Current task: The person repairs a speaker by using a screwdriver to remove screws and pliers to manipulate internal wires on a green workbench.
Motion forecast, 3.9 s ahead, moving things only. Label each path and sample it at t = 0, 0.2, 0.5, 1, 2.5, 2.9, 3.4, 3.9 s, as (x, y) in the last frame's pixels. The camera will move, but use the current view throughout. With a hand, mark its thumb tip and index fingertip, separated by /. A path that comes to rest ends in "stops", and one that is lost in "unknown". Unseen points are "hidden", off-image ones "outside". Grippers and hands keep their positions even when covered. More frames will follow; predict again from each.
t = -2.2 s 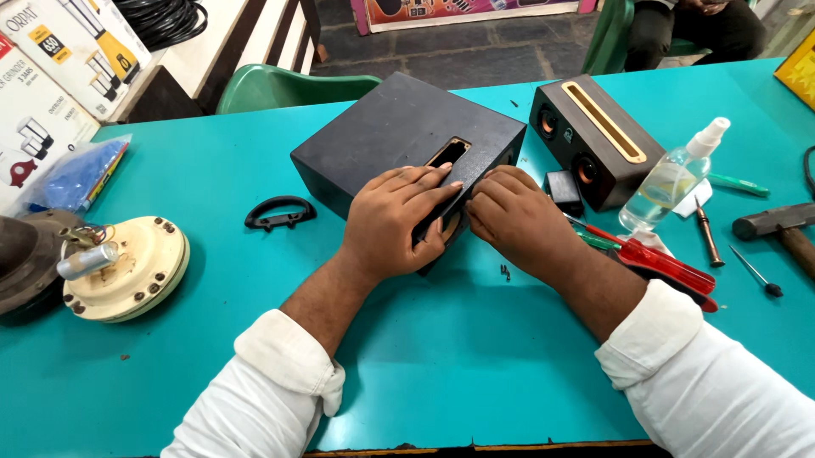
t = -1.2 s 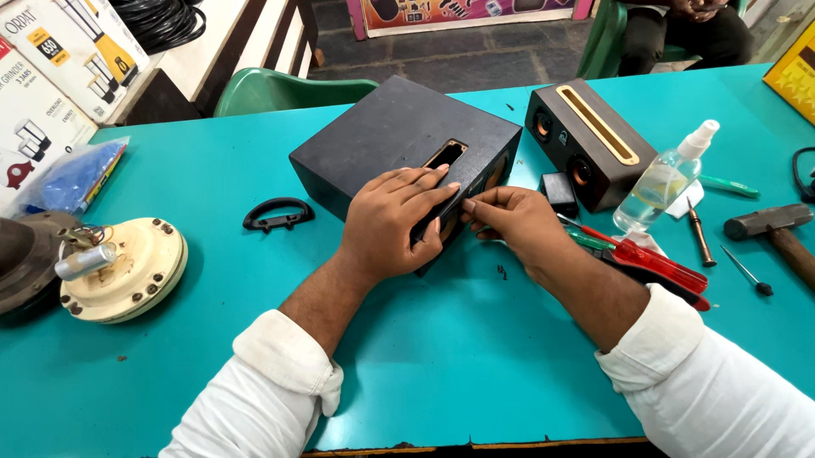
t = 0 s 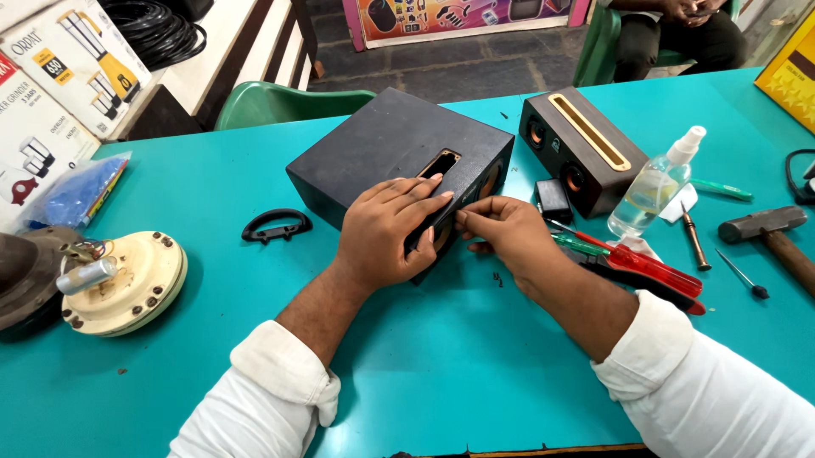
right hand: (460, 215)/(461, 217) (463, 215)/(462, 220) (463, 214)/(462, 220) (461, 232)/(467, 221) (463, 210)/(459, 222) stops

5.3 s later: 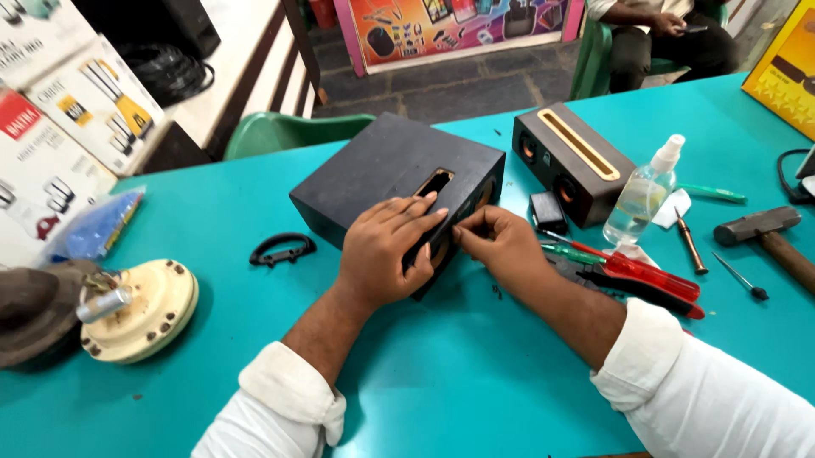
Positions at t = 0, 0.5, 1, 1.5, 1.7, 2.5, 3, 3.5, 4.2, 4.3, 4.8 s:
left hand: (424, 245)/(438, 210) (426, 240)/(441, 205) (422, 238)/(440, 203) (420, 242)/(433, 207) (419, 243)/(434, 208) (420, 243)/(436, 209) (430, 236)/(447, 199) (432, 236)/(451, 201) (432, 236)/(451, 200) (433, 238)/(452, 201) (432, 239)/(445, 204)

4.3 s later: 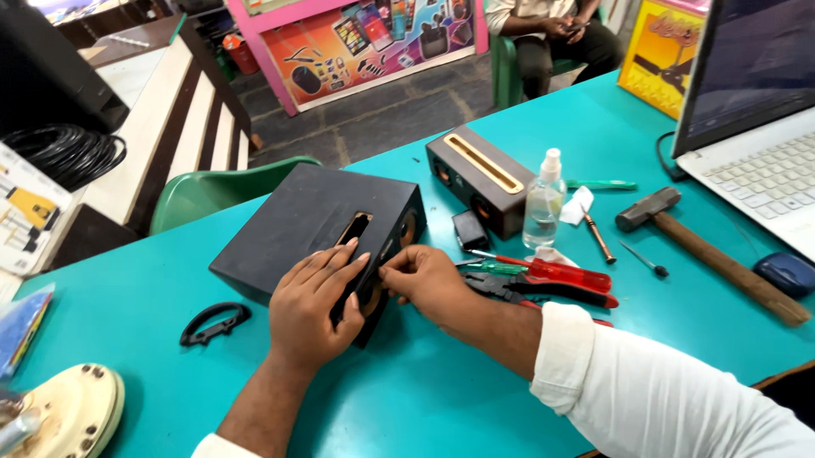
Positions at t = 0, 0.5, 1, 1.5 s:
left hand: (351, 295)/(362, 255) (349, 296)/(356, 258) (346, 297)/(354, 258) (336, 291)/(348, 268)
right hand: (380, 273)/(385, 275) (383, 285)/(392, 275) (380, 286)/(385, 275) (414, 221)/(418, 222)

